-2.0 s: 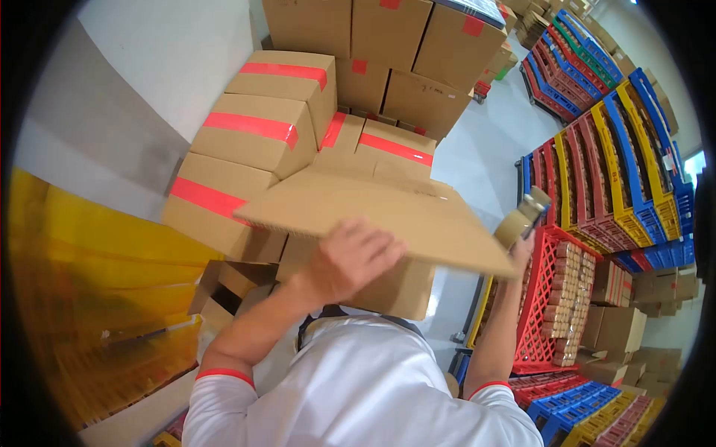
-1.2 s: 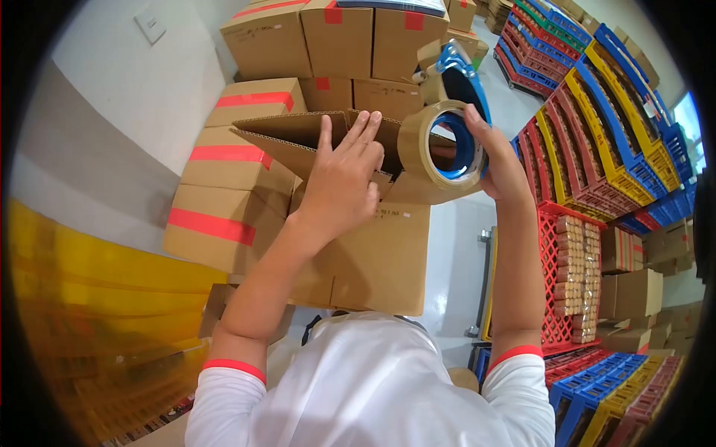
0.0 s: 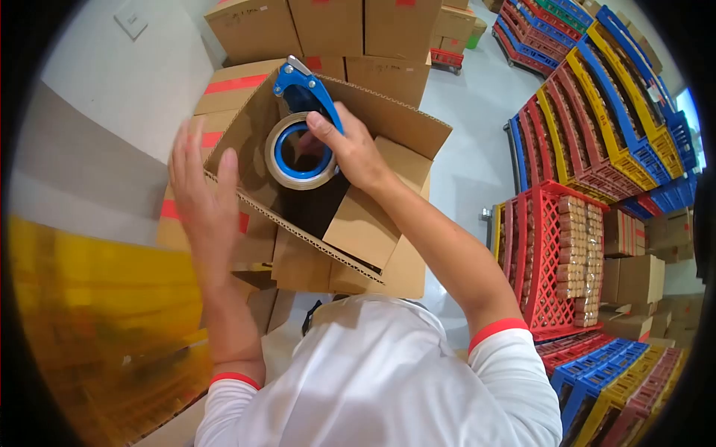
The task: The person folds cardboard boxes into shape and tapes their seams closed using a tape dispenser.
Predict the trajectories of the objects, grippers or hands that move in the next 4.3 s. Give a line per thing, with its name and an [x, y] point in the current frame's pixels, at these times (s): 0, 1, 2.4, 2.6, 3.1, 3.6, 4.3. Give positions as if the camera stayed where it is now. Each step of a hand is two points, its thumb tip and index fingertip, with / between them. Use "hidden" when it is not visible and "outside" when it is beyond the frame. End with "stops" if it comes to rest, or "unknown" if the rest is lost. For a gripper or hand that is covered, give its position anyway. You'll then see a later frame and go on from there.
brown cardboard box: [330, 179] [348, 205] [333, 186] [327, 187] [314, 191] [294, 185] [313, 203]
blue tape dispenser with tape roll: [304, 129] [328, 138] [427, 114] [421, 108] [377, 184] [392, 189] [278, 152]
left hand: [210, 158]/[228, 157] [335, 190]/[313, 143] [346, 203]/[342, 162] unknown
right hand: [312, 113]/[307, 121] [336, 138]/[358, 124] [434, 99]/[428, 94] [429, 93]/[428, 80] [384, 208]/[373, 150] [398, 220]/[399, 164] [286, 165]/[273, 132]

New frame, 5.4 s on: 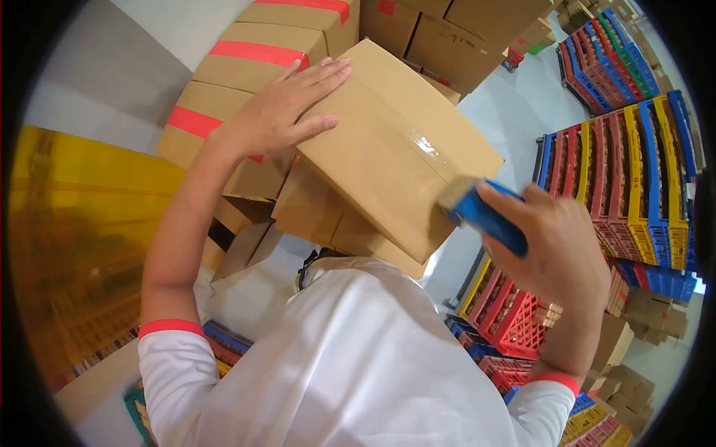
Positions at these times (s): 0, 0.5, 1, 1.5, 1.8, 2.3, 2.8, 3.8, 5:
brown cardboard box: [392, 151] [421, 159] [415, 152] [413, 201] [415, 228] [414, 227] [399, 216] [489, 248] [378, 203]
blue tape dispenser with tape roll: [487, 215] [519, 258] [477, 235] [535, 178] [524, 237] [566, 123] [552, 148] [553, 240] [501, 171]
left hand: [330, 123]/[350, 71] [448, 233]/[488, 184] [445, 237]/[471, 209] [471, 153]/[407, 126] [459, 156]/[391, 165] [456, 155]/[390, 164] [431, 137]/[373, 153] [575, 189]/[562, 204] [442, 86]/[431, 92]
right hand: [494, 240]/[483, 197] [518, 285]/[530, 242] [481, 255]/[483, 237] [556, 188]/[552, 172] [544, 226]/[531, 206] [567, 125]/[593, 104] [560, 148]/[578, 114] [520, 250]/[581, 241] [492, 195]/[513, 151]

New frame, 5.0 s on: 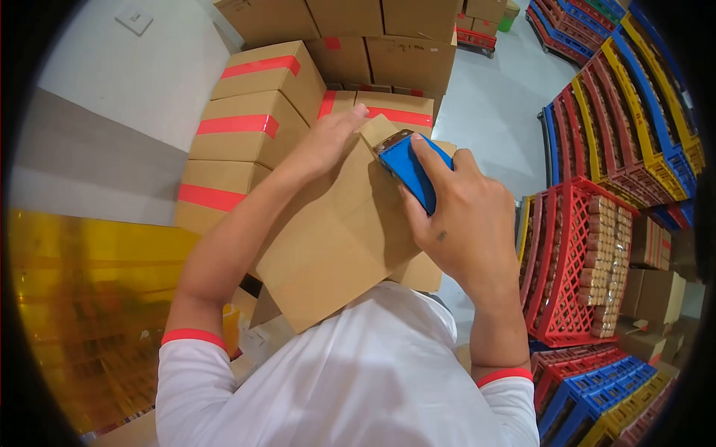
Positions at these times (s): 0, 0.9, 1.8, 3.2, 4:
brown cardboard box: [341, 229] [350, 223] [375, 220] [353, 223] [359, 225]
blue tape dispenser with tape roll: [414, 168] [516, 302] [500, 228] [370, 100] [388, 113]
left hand: [359, 108]/[365, 114] [374, 88]/[392, 117] [444, 233]/[478, 171] [338, 144]/[336, 141] [355, 132]/[348, 145]
right hand: [414, 193]/[419, 143] [513, 328]/[521, 278] [508, 234]/[514, 218] [373, 87]/[375, 57] [397, 98]/[389, 91]

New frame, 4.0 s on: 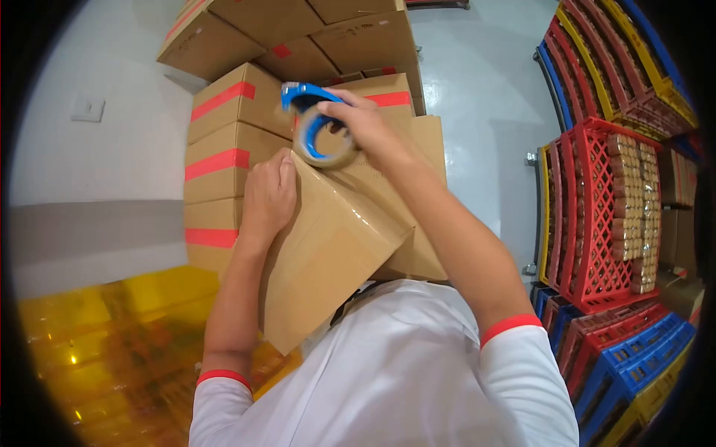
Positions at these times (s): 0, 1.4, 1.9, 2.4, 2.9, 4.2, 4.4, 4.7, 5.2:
brown cardboard box: [324, 246] [290, 259] [288, 256] [298, 245] [246, 272] [302, 242] [295, 241] [298, 239] [317, 231]
blue tape dispenser with tape roll: [320, 123] [280, 96] [273, 104] [424, 174] [423, 244] [307, 183] [309, 182] [306, 179] [438, 276]
left hand: [286, 159]/[288, 171] [287, 253]/[258, 192] [293, 252]/[269, 191] [280, 237]/[250, 188] [248, 254]/[271, 188] [284, 126]/[289, 123] [241, 116]/[275, 121] [278, 102]/[308, 122] [281, 102]/[313, 115]
right hand: [320, 105]/[317, 97] [283, 111]/[296, 17] [268, 103]/[262, 60] [430, 211]/[466, 151] [413, 285]/[464, 242] [322, 211]/[304, 157] [325, 208]/[308, 155] [315, 200]/[301, 152] [450, 301]/[441, 250]

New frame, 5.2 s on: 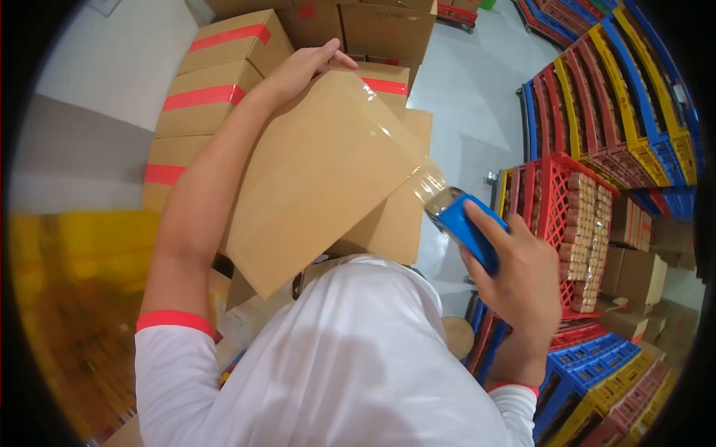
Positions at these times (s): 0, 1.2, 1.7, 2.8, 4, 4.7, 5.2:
brown cardboard box: [322, 179] [325, 175] [312, 179] [310, 186] [275, 204] [270, 221] [336, 176]
blue tape dispenser with tape roll: [468, 227] [439, 156] [407, 69] [389, 106] [383, 40] [192, 122] [186, 126]
left hand: [339, 41]/[354, 67] [390, 189]/[400, 108] [366, 138]/[348, 68] [323, 91]/[321, 98] [309, 131]/[309, 92] [223, 243]/[235, 224] [237, 186]/[258, 170]
right hand: [474, 253]/[476, 202] [458, 151]/[458, 137] [421, 61]/[441, 49] [401, 92]/[392, 80] [389, 50]/[388, 40] [193, 114]/[205, 107] [409, 107]/[410, 119]

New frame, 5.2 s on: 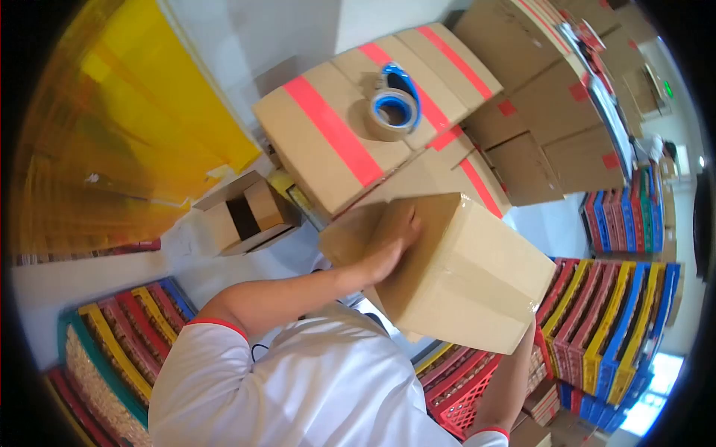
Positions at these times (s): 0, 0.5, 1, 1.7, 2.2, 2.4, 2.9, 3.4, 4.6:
brown cardboard box: [459, 272] [470, 264] [474, 288] [449, 248] [205, 247] [177, 212] [212, 178] [233, 230] [209, 201]
left hand: [407, 222]/[413, 213] [383, 259]/[390, 237] [437, 310]/[457, 275] [362, 311]/[361, 279] [230, 342]/[208, 328] [202, 295]/[188, 283] [208, 248]/[206, 242] [203, 232]/[208, 229] [161, 217]/[168, 211]
right hand: [523, 265]/[509, 265] [491, 330]/[489, 311] [475, 295]/[471, 294] [442, 314]/[440, 299] [312, 324]/[319, 285] [262, 275]/[266, 235] [272, 217]/[271, 203] [269, 192]/[265, 203] [242, 185]/[257, 159]

